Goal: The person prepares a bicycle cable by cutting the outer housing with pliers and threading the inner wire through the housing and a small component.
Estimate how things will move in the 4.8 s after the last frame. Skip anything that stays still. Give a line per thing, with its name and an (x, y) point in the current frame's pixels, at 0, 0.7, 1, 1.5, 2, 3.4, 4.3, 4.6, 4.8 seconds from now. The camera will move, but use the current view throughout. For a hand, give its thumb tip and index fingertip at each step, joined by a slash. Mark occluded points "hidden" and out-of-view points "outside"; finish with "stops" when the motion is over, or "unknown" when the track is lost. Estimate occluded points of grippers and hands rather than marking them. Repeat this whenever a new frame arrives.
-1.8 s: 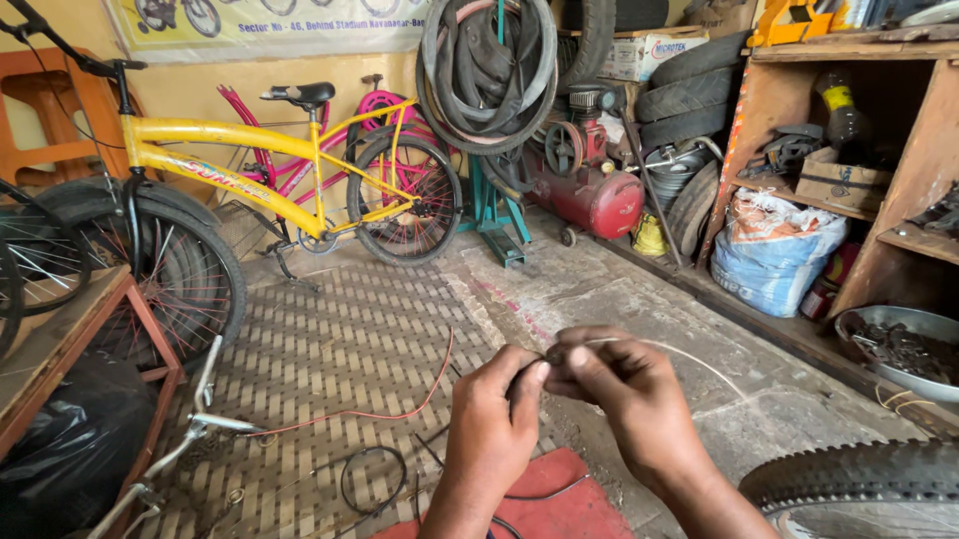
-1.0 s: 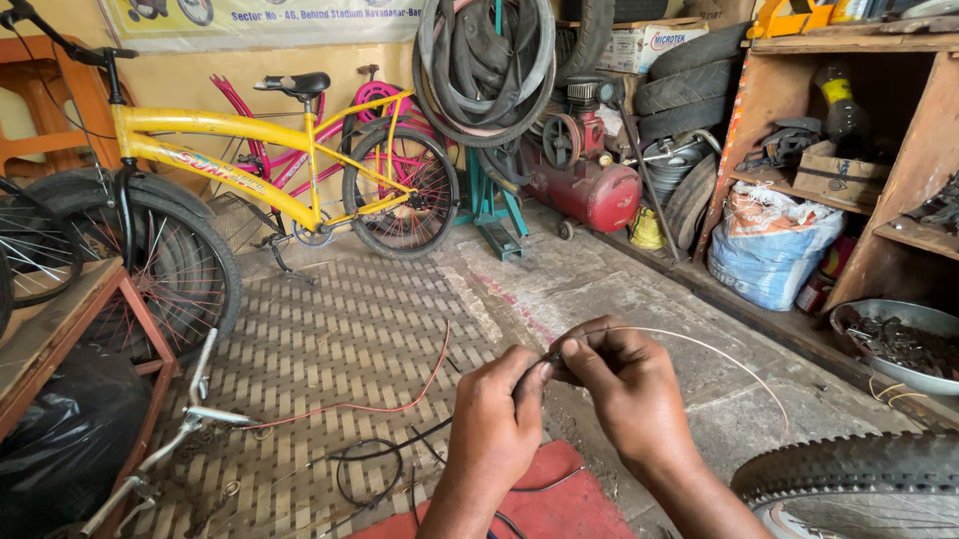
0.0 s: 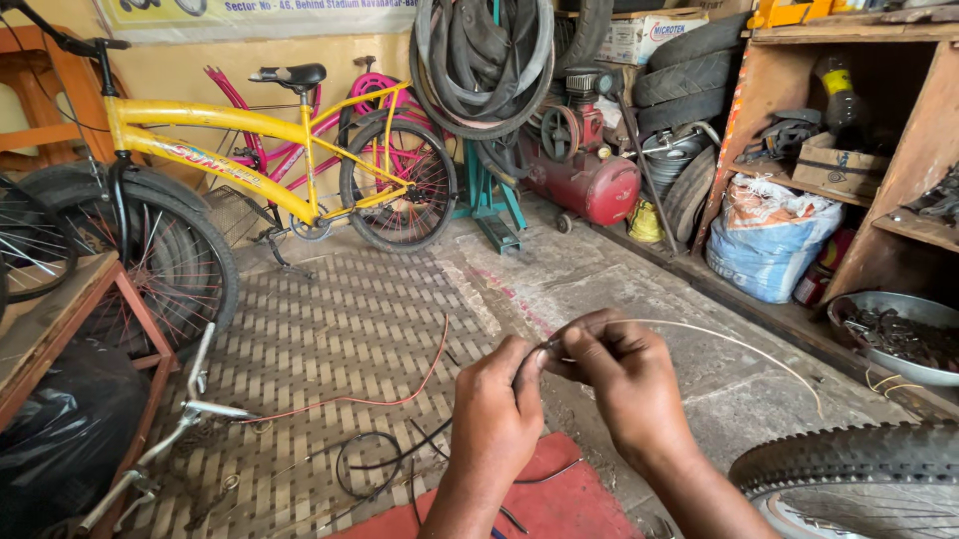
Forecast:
thin silver inner wire: (667, 322) (662, 318) (658, 319) (649, 323) (652, 316) (617, 316) (608, 314) (589, 323) (596, 315)
right hand: (575, 331)/(562, 341) (562, 341)/(558, 347) (573, 331)/(562, 341) (581, 330)/(570, 343) (572, 339)/(565, 348) (577, 334)/(570, 346) (560, 343)/(556, 352) (580, 330)/(575, 344) (568, 336)/(565, 350)

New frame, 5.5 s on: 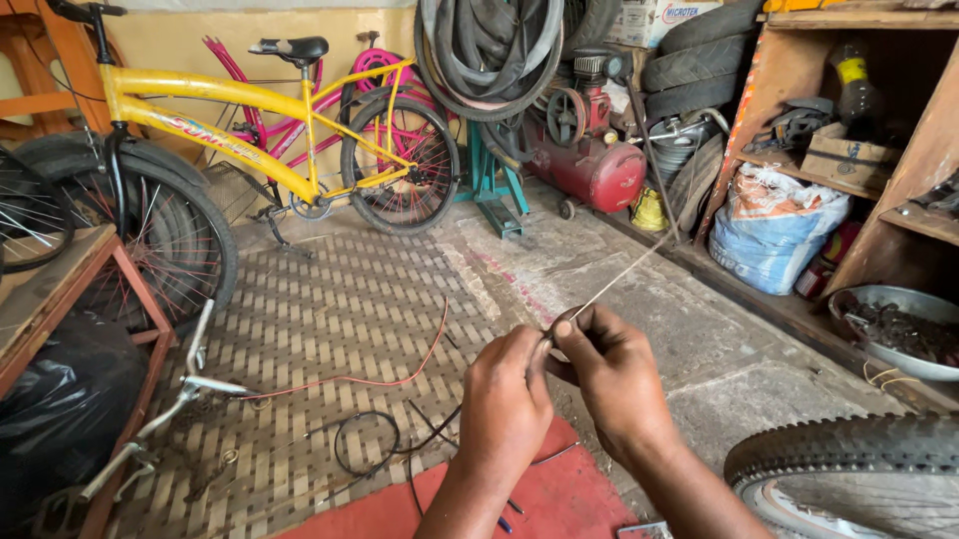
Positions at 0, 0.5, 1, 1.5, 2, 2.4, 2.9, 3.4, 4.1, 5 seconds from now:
black cable housing: (456, 413) (458, 412) (495, 399) (528, 387) (393, 383) (395, 367) (567, 359) (529, 419) (550, 394) (673, 407)
thin silver inner wire: (596, 296) (599, 299) (556, 280) (604, 286) (682, 307) (564, 382) (551, 269) (498, 414) (618, 363) (838, 309)
left hand: (543, 343)/(541, 344) (544, 342)/(544, 347) (514, 320)/(519, 318) (564, 355)/(567, 348) (366, 317)/(386, 327) (230, 331)/(252, 324) (361, 359)/(371, 355) (538, 355)/(529, 336) (563, 395)/(555, 409) (718, 381)/(716, 393)
right hand: (564, 324)/(558, 337) (575, 317)/(565, 328) (564, 325)/(561, 303) (596, 304)/(596, 297) (685, 266)/(685, 271) (541, 377)/(526, 388) (615, 321)/(600, 319) (535, 385)/(529, 357) (626, 314)/(584, 333) (832, 296)/(814, 303)

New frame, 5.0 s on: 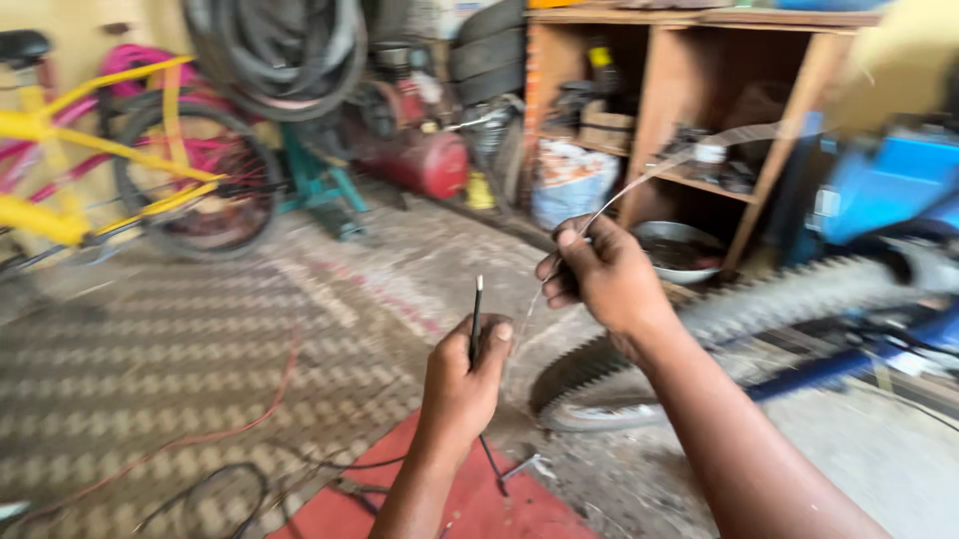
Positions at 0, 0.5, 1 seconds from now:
black cable housing: (475, 359) (529, 346) (346, 401)
thin silver inner wire: (572, 243) (623, 268) (465, 289)
left hand: (503, 325)/(507, 336) (568, 318)/(561, 334) (377, 363)/(392, 382)
right hand: (566, 233)/(557, 241) (585, 301)/(581, 299) (441, 304)/(430, 306)

